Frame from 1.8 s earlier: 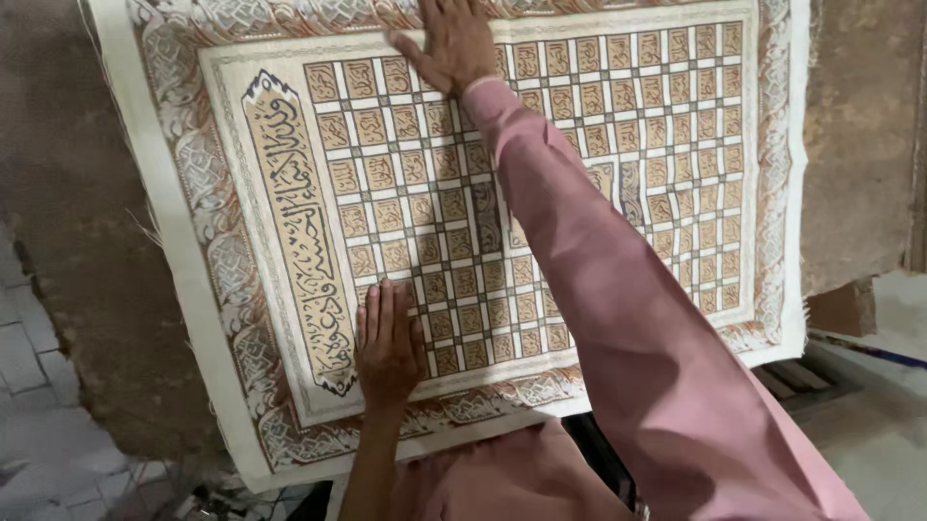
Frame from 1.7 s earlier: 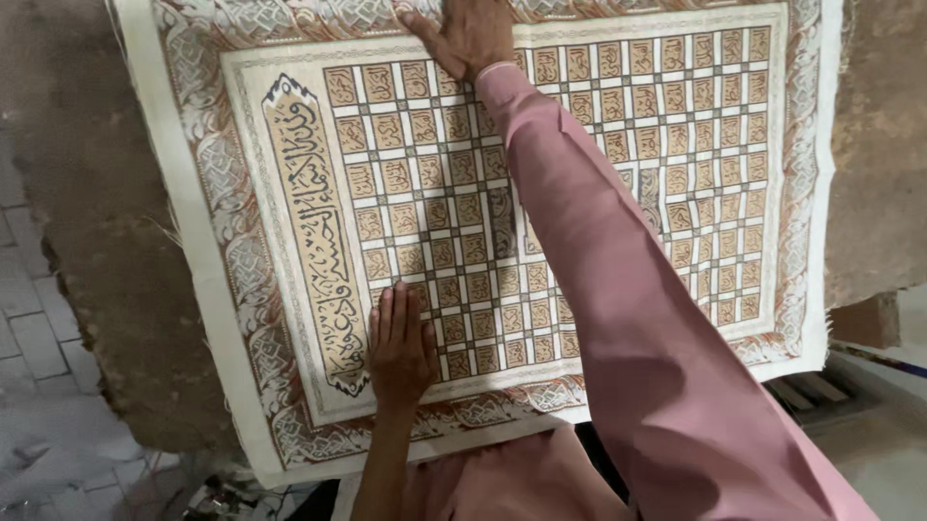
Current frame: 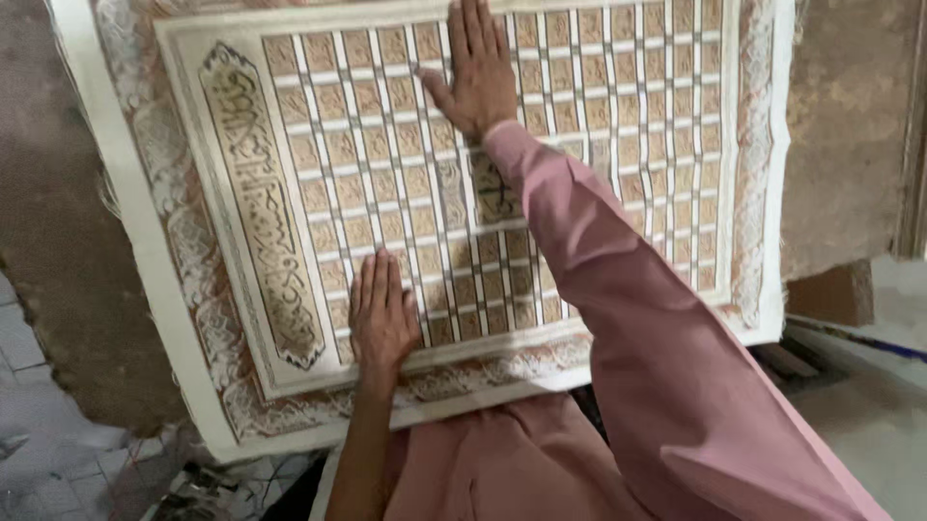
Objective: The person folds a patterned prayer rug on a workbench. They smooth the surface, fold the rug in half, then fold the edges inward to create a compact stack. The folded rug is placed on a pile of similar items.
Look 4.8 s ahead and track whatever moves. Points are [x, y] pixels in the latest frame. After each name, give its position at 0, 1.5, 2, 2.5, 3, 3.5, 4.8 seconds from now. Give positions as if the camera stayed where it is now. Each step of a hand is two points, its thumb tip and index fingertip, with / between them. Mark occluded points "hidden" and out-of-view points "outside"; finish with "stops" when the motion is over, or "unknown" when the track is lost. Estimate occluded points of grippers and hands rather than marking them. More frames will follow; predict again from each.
left hand: [408, 290]/[389, 257] [443, 276]/[418, 244] [444, 258]/[420, 222] [480, 261]/[455, 223] [476, 279]/[453, 244] [474, 255]/[451, 216] [501, 272]/[487, 239]

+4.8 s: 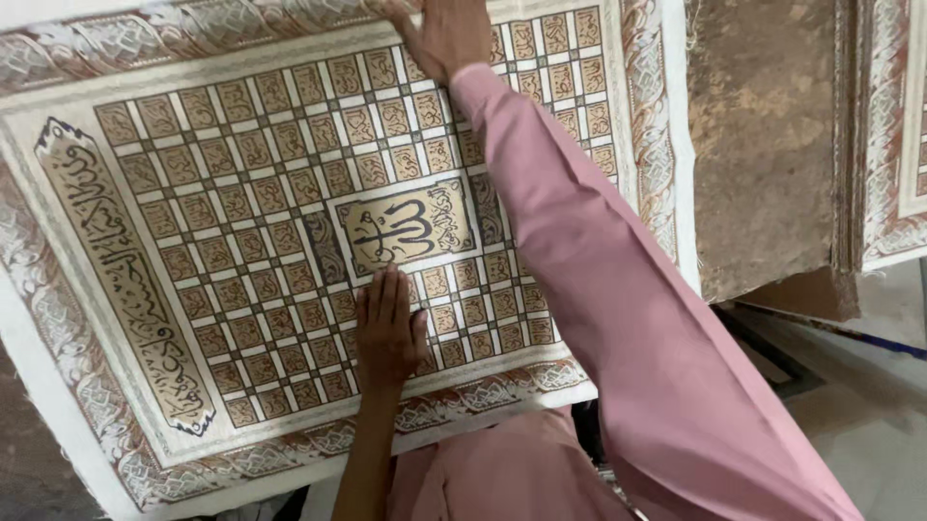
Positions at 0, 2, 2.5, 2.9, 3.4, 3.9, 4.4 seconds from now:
left hand: [417, 307]/[399, 273] [452, 280]/[437, 246] [450, 266]/[432, 232] [445, 257]/[428, 220] [443, 270]/[426, 234] [437, 281]/[422, 250] [442, 265]/[424, 227]
right hand: [384, 20]/outside [416, 43]/outside [477, 184]/[529, 125] [572, 369]/[618, 341] [458, 178]/[491, 111] outside [561, 309]/[613, 275]

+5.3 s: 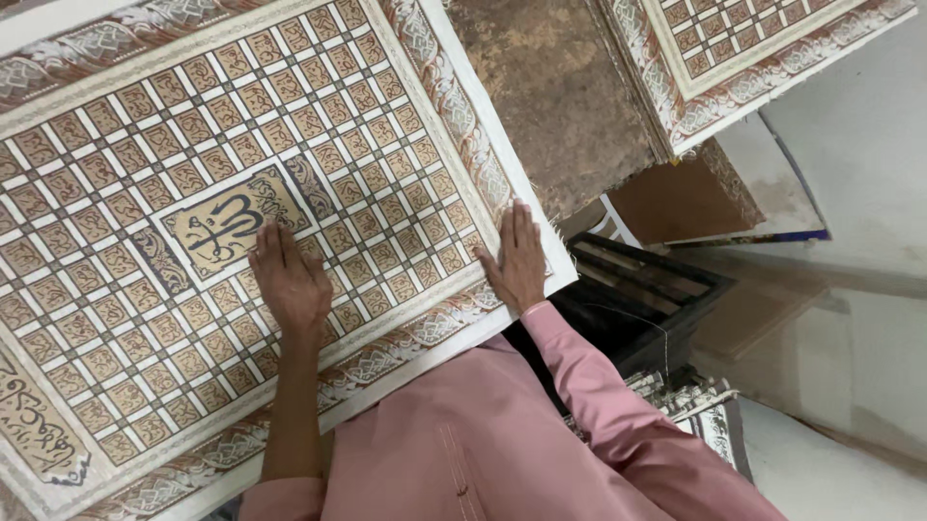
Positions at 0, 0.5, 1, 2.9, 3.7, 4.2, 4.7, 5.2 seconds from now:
left hand: [313, 244]/[284, 223] [360, 236]/[326, 209] [359, 248]/[329, 221] [371, 239]/[339, 214] [370, 243]/[339, 216] [358, 225]/[327, 199] [363, 216]/[327, 181] [312, 365]/[294, 342]
right hand: [472, 249]/[504, 204] [314, 94]/[328, 27] outside [316, 14]/outside unknown

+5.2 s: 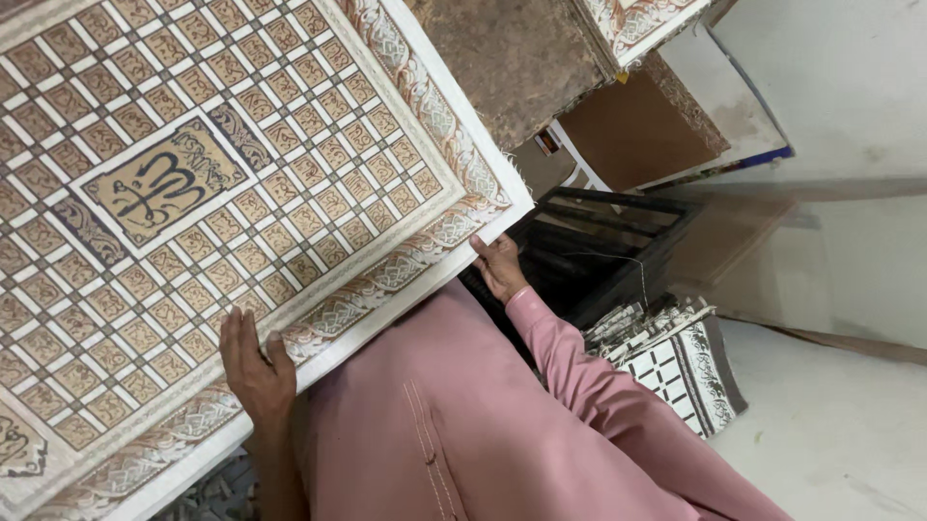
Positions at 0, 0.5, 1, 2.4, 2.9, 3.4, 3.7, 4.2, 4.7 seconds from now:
patterned prayer rug with calligraphy: [162, 181] [164, 179] [167, 172] [168, 224] [182, 205] [208, 173] [211, 175] [206, 176] [182, 191]
left hand: [271, 331]/[249, 310] [259, 374]/[253, 384] [231, 398]/[230, 390] [456, 283]/[447, 285] [451, 266]/[443, 269] [447, 252]/[442, 254] [448, 252]/[443, 254] [456, 265]/[432, 288] [464, 265]/[452, 249]

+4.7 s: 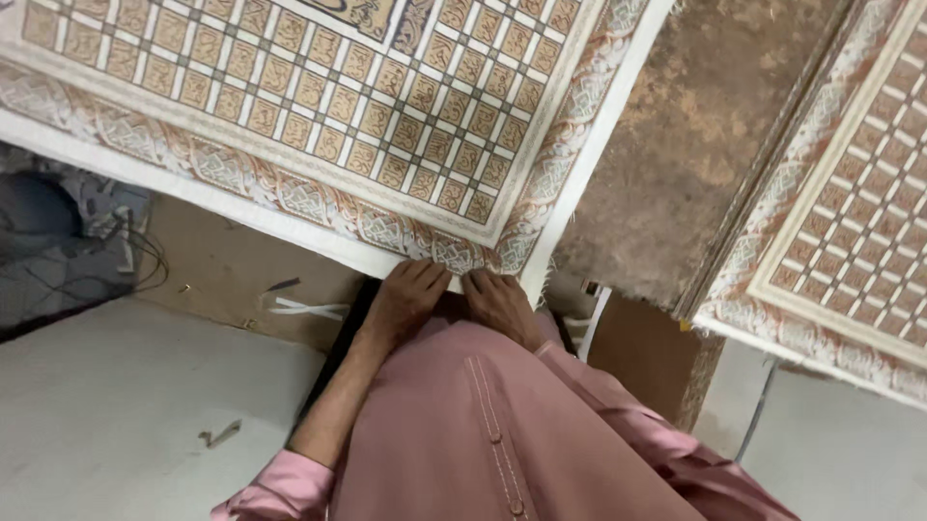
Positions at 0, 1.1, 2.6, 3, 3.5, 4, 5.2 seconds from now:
patterned prayer rug with calligraphy: [336, 9] outside outside outside [341, 39] stops
left hand: [437, 296]/[445, 276] [441, 291]/[444, 278] [447, 271]/[444, 271] [446, 275]/[444, 272] [431, 303]/[438, 287] [432, 299]/[435, 279] [422, 322]/[425, 298]
right hand: [469, 297]/[466, 282] [458, 290]/[462, 277] [460, 282]/[459, 274] [462, 288]/[462, 279] [466, 316]/[468, 294] [470, 295]/[463, 294] [455, 322]/[473, 298]

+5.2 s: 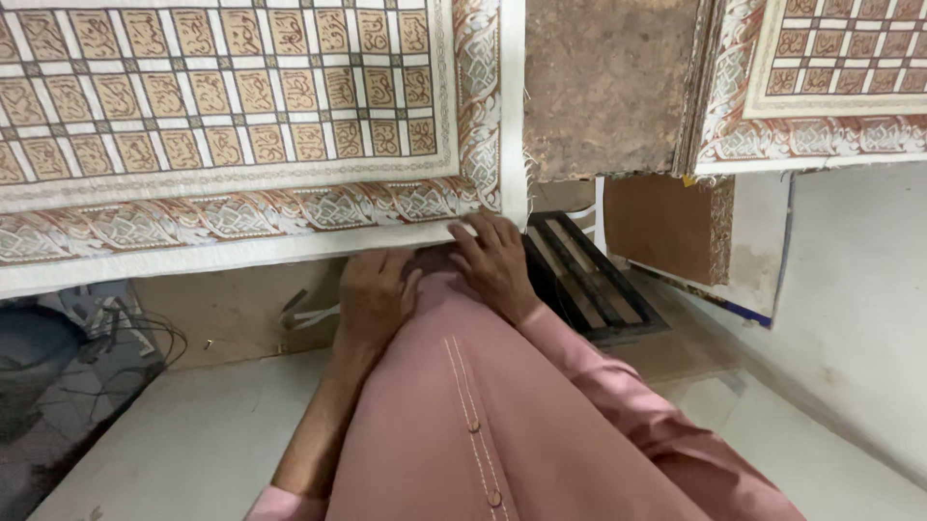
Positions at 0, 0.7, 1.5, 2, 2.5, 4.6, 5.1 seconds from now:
patterned prayer rug with calligraphy: [159, 12] outside outside outside [150, 19] [116, 3] [104, 2]
left hand: [420, 279]/[411, 255] [431, 223]/[429, 215] [428, 210]/[426, 210] [429, 219]/[426, 218] [426, 232]/[429, 215] [433, 248]/[420, 243] [427, 247]/[417, 244]
right hand: [453, 263]/[459, 232] [451, 226]/[460, 199] [451, 222]/[451, 201] [448, 230]/[453, 203] [468, 244]/[454, 222] unknown

